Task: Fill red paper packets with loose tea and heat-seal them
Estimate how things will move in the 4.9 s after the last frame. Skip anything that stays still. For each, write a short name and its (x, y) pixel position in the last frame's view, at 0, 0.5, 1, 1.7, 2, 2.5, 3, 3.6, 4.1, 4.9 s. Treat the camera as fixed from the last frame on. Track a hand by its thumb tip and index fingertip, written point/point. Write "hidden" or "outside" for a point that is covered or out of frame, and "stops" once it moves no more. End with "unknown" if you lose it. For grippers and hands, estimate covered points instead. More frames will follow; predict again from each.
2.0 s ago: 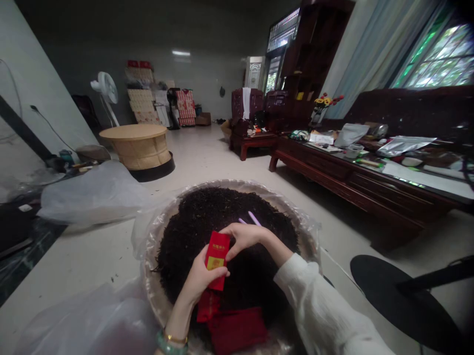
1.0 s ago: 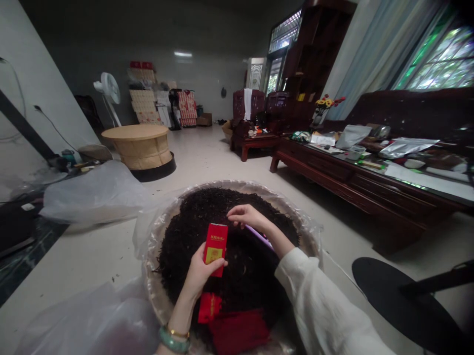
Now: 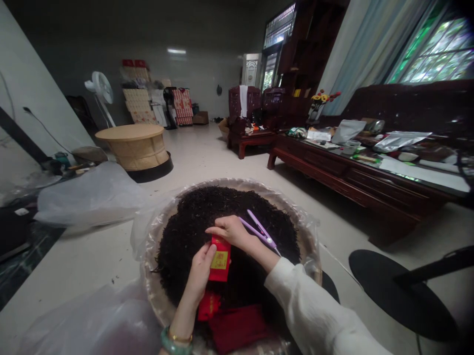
red tea packet with gold label: (219, 259) (220, 261) (219, 262) (222, 268) (221, 265) (217, 263) (217, 262) (222, 269) (223, 272) (224, 275)
purple heat-sealing iron: (259, 231) (259, 231) (259, 231) (259, 231) (259, 231) (251, 222) (241, 229) (232, 246) stops
left hand: (218, 243)/(221, 241) (218, 244)/(216, 238) (217, 246)/(215, 248) (225, 250)/(224, 249) (232, 255)/(226, 250) (226, 252)/(223, 247) (227, 254)/(224, 247) (231, 262)/(228, 253) (234, 262)/(230, 256) (220, 244)/(223, 242)
right hand: (205, 231)/(224, 235) (206, 230)/(218, 238) (209, 228)/(222, 240) (203, 235)/(217, 240) (214, 224)/(223, 233) (249, 227)/(253, 218) (241, 239)/(235, 224) (230, 258)/(227, 248) (229, 256)/(227, 251) (224, 250)/(226, 252)

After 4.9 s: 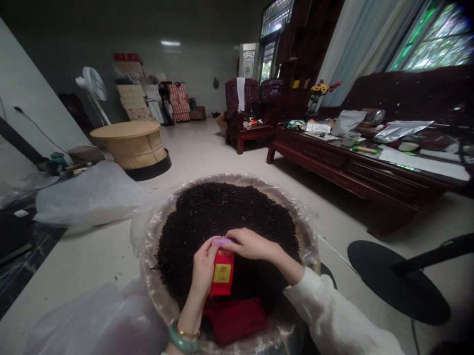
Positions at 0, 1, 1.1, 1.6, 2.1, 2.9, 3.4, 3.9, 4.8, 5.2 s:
red tea packet with gold label: (223, 270) (223, 267) (223, 268) (221, 272) (225, 275) (226, 278) (224, 276) outside hidden hidden
red tea packet with gold label: hidden hidden hidden hidden hidden hidden hidden hidden (213, 283) (217, 271)
purple heat-sealing iron: (228, 243) (227, 238) (227, 238) (226, 241) (227, 239) (253, 230) stops
left hand: (218, 240)/(221, 238) (215, 239)/(230, 251) (215, 240)/(230, 252) (216, 245)/(228, 252) (220, 247)/(230, 254) (222, 249)/(231, 257) (221, 251)/(231, 259) (211, 258)/(219, 257) (206, 271)/(207, 258) (214, 268)/(214, 261)
right hand: (223, 246)/(225, 247) (218, 237)/(224, 248) (218, 237)/(224, 248) (217, 240)/(226, 254) (219, 239)/(226, 243) (216, 242)/(224, 244) (218, 240)/(228, 251) (163, 253)/(152, 246) (218, 276)/(207, 260) (226, 259)/(218, 243)

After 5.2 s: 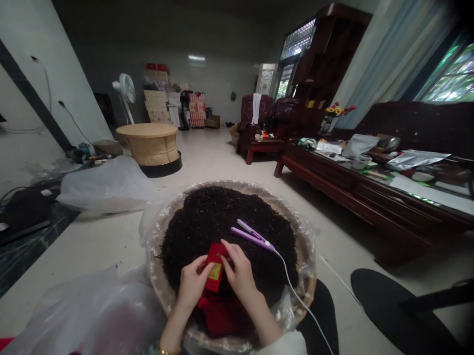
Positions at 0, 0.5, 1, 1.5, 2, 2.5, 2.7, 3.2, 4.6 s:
red tea packet with gold label: (216, 266) (212, 275) (223, 253) (220, 254) (218, 249) (204, 247) (201, 247) (198, 243) (218, 238)
red tea packet with gold label: hidden (208, 297) (210, 285) stops
left hand: (213, 263)/(214, 258) (214, 278)/(217, 263) (207, 256)/(207, 247) (203, 245)/(204, 245) (216, 261)/(220, 240) (208, 251)/(205, 236) (206, 249)/(201, 234) (204, 246)/(197, 231) (216, 245)/(214, 228)
right hand: (226, 256)/(220, 240) (223, 264)/(220, 270) (240, 253)/(234, 253) (227, 257)/(219, 250) (224, 244)/(209, 250) (239, 230)/(226, 238) (233, 245)/(235, 231) (201, 251)/(203, 232) (245, 203)/(229, 207)

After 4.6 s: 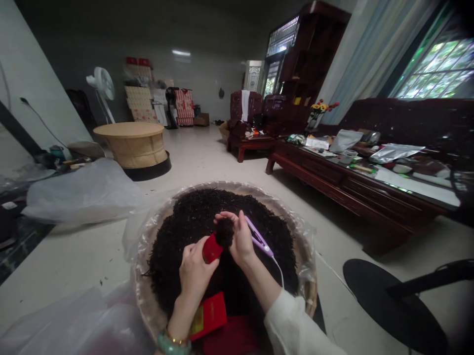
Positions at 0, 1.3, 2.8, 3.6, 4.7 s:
red tea packet with gold label: (213, 248) (202, 246) (208, 245) (209, 245) (213, 247)
left hand: (211, 256)/(208, 237) (205, 252)/(199, 235) (212, 249)/(204, 232) (214, 246)/(204, 231) (215, 256)/(213, 248)
right hand: (240, 208)/(223, 214) (237, 296)/(242, 253) (221, 232)/(215, 230) (219, 232)/(214, 218) (223, 231)/(215, 215)

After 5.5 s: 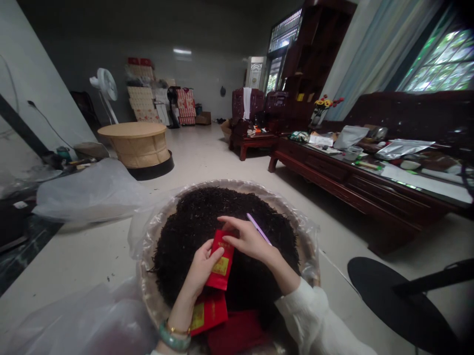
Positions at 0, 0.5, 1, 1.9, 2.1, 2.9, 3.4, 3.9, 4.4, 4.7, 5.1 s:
red tea packet with gold label: (221, 259) (223, 262) (223, 260) (225, 270) (219, 265) (217, 263) (219, 265) (221, 267) (221, 273) (221, 274) (222, 277)
purple heat-sealing iron: (259, 231) (259, 231) (259, 231) (259, 231) (251, 225) (251, 234) (258, 230) (237, 235) (231, 248) stops
left hand: (226, 247)/(226, 241) (220, 243)/(223, 243) (218, 242)/(216, 238) (240, 264)/(235, 258) (234, 256)/(229, 251) (232, 259)/(228, 249) (233, 263)/(231, 252) (235, 265)/(232, 255) (236, 268)/(233, 261) (237, 265)/(233, 258) (239, 267)/(236, 262)
right hand: (226, 239)/(215, 221) (226, 242)/(214, 222) (224, 234)/(222, 231) (220, 230)/(228, 235) (241, 228)/(248, 217) (251, 243)/(249, 234) (258, 227)/(256, 228) (244, 235)/(234, 239) (235, 254)/(234, 251) stops

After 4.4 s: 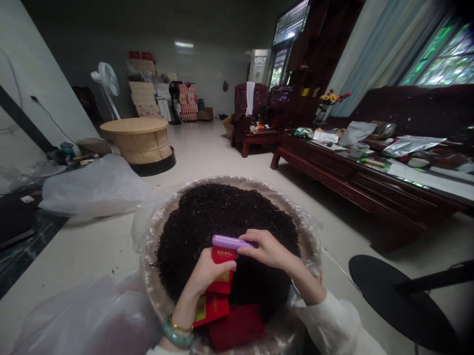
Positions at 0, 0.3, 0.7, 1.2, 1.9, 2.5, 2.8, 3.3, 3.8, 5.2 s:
red tea packet with gold label: (222, 268) (222, 269) (224, 272) (224, 272) (222, 274) (222, 275) (222, 275) (223, 257) (224, 263) hidden
red tea packet with gold label: (210, 309) (210, 309) (210, 309) (210, 309) (210, 309) (210, 309) (210, 309) (210, 309) (210, 309) (214, 298)
purple heat-sealing iron: (233, 244) (234, 243) (234, 244) (232, 243) (231, 244) (230, 244) (230, 244) (237, 227) (253, 230) (253, 230)
left hand: (238, 264)/(234, 257) (238, 260)/(235, 253) (241, 263)/(237, 258) (224, 237)/(227, 238) (223, 239)/(226, 240) (222, 239)/(225, 240) (222, 239)/(225, 240) (235, 260)/(229, 251) (238, 262)/(233, 253) (218, 304)/(221, 302)
right hand: (236, 249)/(236, 247) (235, 247)/(238, 251) (235, 248)/(235, 250) (231, 246)/(230, 245) (225, 245)/(229, 249) (225, 246)/(228, 250) (225, 246)/(228, 250) (235, 225)/(234, 228) (219, 232)/(223, 238) (222, 248)/(220, 251)

